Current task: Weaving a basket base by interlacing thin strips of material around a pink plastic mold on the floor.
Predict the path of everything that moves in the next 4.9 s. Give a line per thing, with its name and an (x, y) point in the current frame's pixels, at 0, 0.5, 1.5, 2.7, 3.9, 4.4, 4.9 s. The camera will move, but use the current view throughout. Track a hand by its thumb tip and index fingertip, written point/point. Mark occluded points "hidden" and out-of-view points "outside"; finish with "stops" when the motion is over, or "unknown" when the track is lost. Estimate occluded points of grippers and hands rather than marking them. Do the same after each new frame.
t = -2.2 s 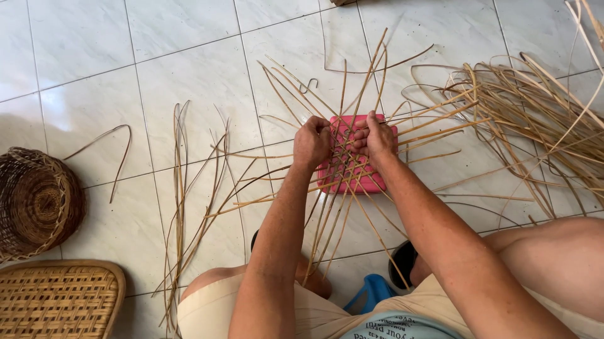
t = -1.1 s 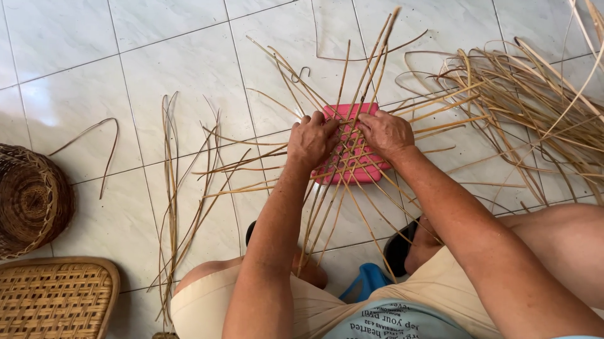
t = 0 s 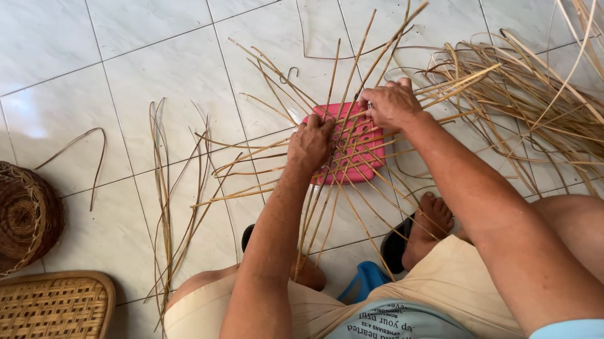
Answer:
left hand: (331, 145)/(331, 124) (328, 143)/(330, 127) (324, 129)/(325, 108) (331, 141)/(332, 121) stops
right hand: (369, 113)/(368, 107) (377, 108)/(375, 110) (358, 121)/(366, 108) (347, 141)/(343, 119) (348, 142)/(343, 117) (345, 129)/(347, 126) (350, 133)/(343, 125)

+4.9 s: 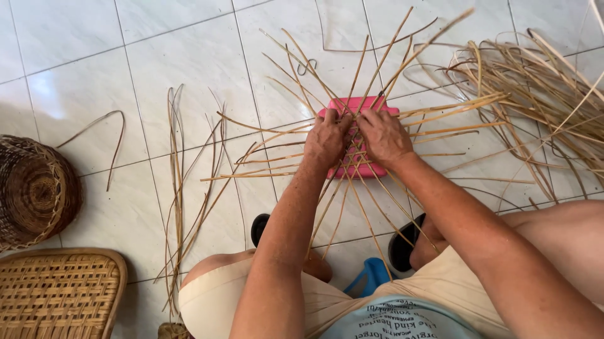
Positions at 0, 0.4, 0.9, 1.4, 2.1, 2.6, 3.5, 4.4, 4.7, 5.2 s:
left hand: (347, 137)/(349, 118) (346, 139)/(346, 119) (345, 139)/(344, 121) (340, 134)/(327, 127) (333, 112)/(325, 100) (347, 103)/(349, 96) (318, 121)/(316, 119) (339, 143)/(346, 123) (340, 140)/(346, 122) (340, 135)/(349, 122)
right hand: (364, 131)/(358, 123) (370, 142)/(354, 122) (366, 138)/(353, 122) (365, 135)/(352, 123) (364, 140)/(350, 125) (363, 144)/(351, 128) (365, 140)/(353, 123) (367, 135)/(351, 125) (365, 139)/(351, 124) (364, 142)/(351, 126)

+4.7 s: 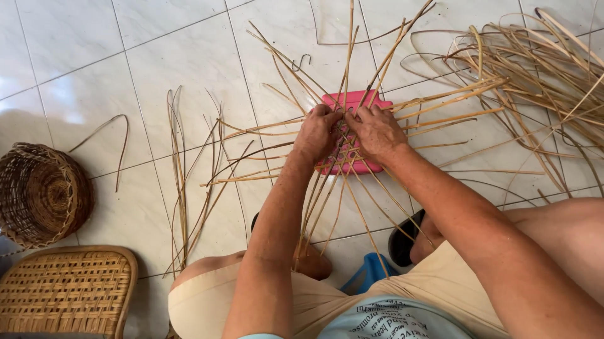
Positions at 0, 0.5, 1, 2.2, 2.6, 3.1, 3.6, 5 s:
left hand: (337, 134)/(342, 116) (337, 129)/(345, 116) (339, 131)/(344, 118) (339, 127)/(342, 123) (343, 125)/(343, 120) (339, 121)/(351, 102) (340, 124)/(346, 112) (340, 123)/(351, 109)
right hand: (362, 132)/(347, 118) (361, 136)/(348, 119) (364, 126)/(358, 124) (329, 100)/(329, 92) (332, 98)/(338, 110) (358, 123)/(351, 110) (357, 128)/(353, 108) (357, 130)/(353, 109)

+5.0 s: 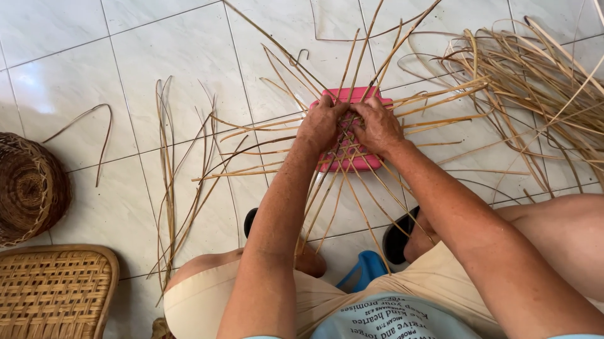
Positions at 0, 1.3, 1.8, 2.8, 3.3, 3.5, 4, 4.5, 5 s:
left hand: (338, 122)/(349, 108) (328, 122)/(332, 113) (329, 123)/(332, 115) (313, 105)/(313, 94) (302, 105)/(247, 96) (282, 112)/(258, 109) (332, 91)/(328, 74) (331, 87)/(330, 81) (316, 132)/(296, 123)
right hand: (355, 129)/(351, 109) (353, 129)/(340, 112) (347, 127)/(343, 118) (339, 120)/(341, 116) stops

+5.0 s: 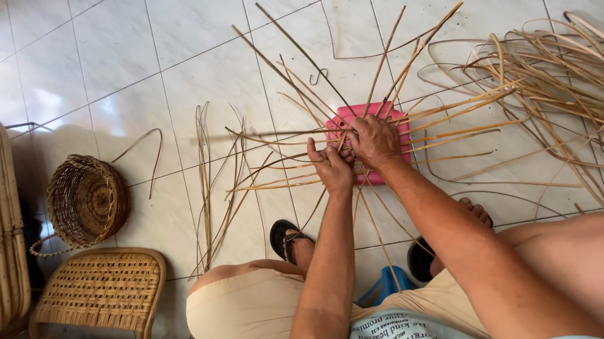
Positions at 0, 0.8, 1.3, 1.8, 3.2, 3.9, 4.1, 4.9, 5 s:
left hand: (327, 147)/(310, 139) (337, 134)/(342, 130) (344, 140)/(347, 131) (342, 142)/(343, 133) (346, 141)/(344, 131) (341, 138)/(343, 131) (344, 142)/(344, 131) (350, 143)/(347, 125) (349, 141)/(349, 123)
right hand: (351, 134)/(356, 131) (352, 133)/(353, 131) (350, 127)/(356, 127) (352, 127)/(357, 128) (339, 108)/(331, 91) (363, 91)/(352, 119) (332, 112)/(337, 112) (359, 132)/(343, 120) (363, 133)/(344, 123)

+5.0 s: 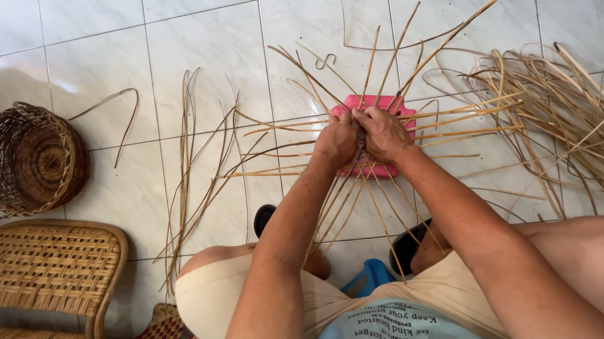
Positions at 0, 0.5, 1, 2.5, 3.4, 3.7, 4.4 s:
woven rattan basket base with radiating strips: (362, 146) (359, 144) (362, 145) (359, 118) (369, 128) stops
left hand: (348, 135)/(350, 116) (349, 138)/(355, 116) (347, 140)/(351, 120) (320, 135)/(304, 102) (357, 159)/(352, 125) (359, 154)/(358, 124) (355, 147)/(359, 128)
right hand: (370, 127)/(351, 115) (368, 131)/(360, 113) (370, 131)/(366, 117) (380, 131)/(384, 123) (390, 143)/(383, 121) (391, 145)/(385, 121) (390, 146)/(391, 125)

